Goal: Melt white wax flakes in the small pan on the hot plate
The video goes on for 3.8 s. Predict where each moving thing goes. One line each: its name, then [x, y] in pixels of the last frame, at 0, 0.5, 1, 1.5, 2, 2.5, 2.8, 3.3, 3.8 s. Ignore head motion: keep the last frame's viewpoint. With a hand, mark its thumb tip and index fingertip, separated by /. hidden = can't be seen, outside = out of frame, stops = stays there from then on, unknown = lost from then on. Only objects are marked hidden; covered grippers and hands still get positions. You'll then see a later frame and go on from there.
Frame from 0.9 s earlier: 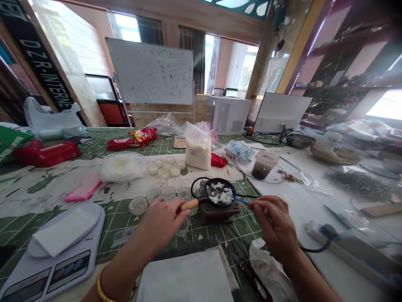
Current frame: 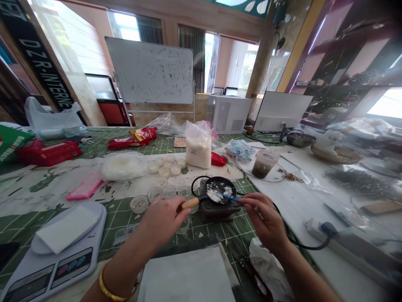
blue stirring stick: [231, 198] [229, 202] [244, 192] [241, 195] [229, 201] [244, 198] [244, 195] stops
right hand: [248, 205]/[241, 201] [249, 207]/[243, 204] [254, 199]/[249, 193] [258, 200]/[252, 199] [250, 207]/[242, 204] [255, 202]/[248, 202] [260, 199]/[253, 197] [259, 199]/[254, 197] [257, 196]/[252, 194]

